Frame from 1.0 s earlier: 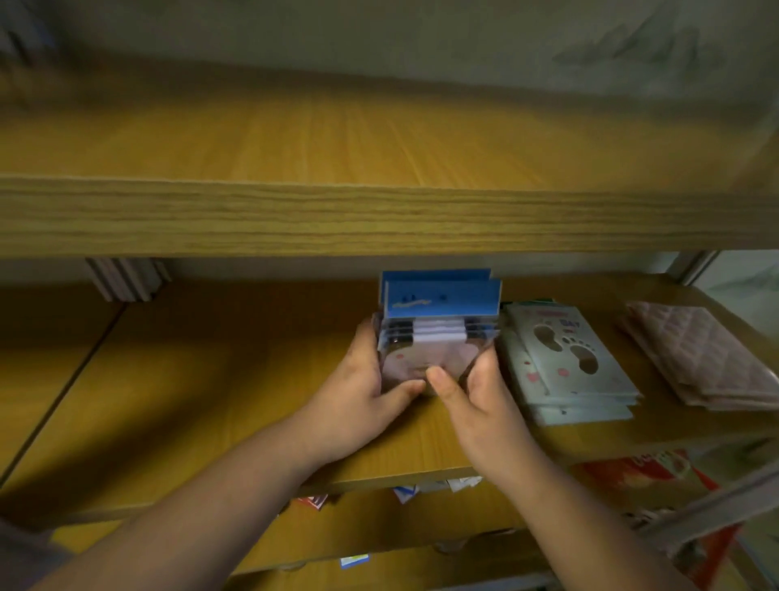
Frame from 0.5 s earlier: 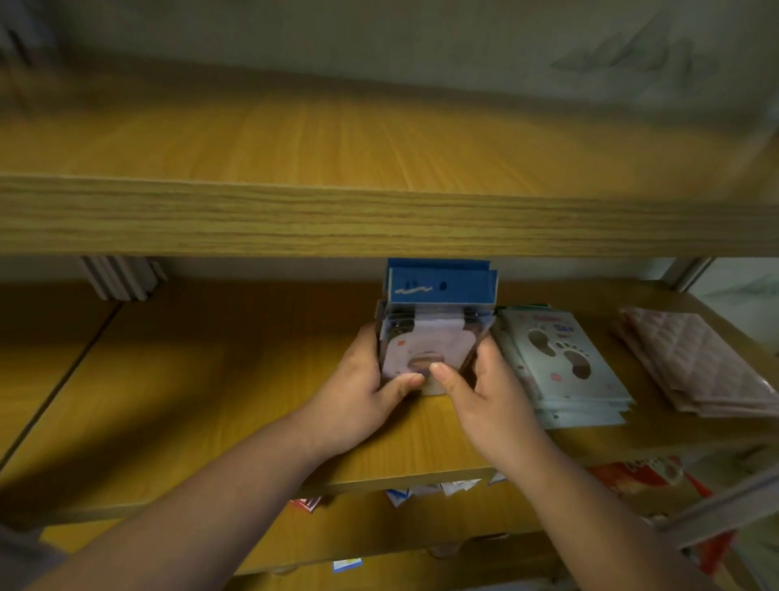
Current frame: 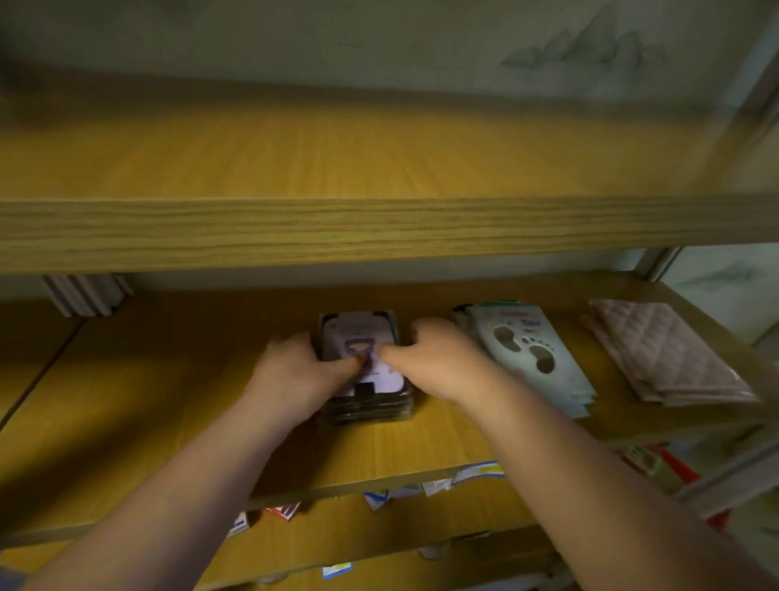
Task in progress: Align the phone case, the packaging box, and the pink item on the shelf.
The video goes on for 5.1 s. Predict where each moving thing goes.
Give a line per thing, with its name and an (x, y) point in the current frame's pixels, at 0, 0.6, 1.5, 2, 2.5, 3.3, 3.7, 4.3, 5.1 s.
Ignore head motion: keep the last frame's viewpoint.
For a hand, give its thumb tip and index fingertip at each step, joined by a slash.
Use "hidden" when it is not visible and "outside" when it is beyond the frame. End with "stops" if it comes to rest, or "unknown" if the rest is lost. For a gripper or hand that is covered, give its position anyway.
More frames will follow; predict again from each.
stack of pale green footprint packages: (527, 353) (540, 354) (558, 328) (522, 336) (519, 349) (539, 349) stops
stack of pink quilted items: (666, 351) (666, 351) (666, 351) (666, 351) (666, 351) (660, 347) (688, 311) (680, 326) (651, 341)
left hand: (370, 355)/(339, 354) (563, 397)/(491, 351) (535, 355)/(506, 311) (517, 345)/(488, 330) (516, 329)/(472, 294) (690, 335)/(667, 341) (733, 320)/(674, 296) (713, 353)/(669, 300) (671, 330)/(610, 337)
right hand: (375, 345)/(397, 362) (553, 365)/(541, 351) (566, 347)/(561, 320) (531, 335)/(524, 336) (574, 318)/(568, 316) (706, 345)/(705, 367) (736, 318)/(719, 293) (724, 343)/(715, 310) (685, 330)/(703, 340)

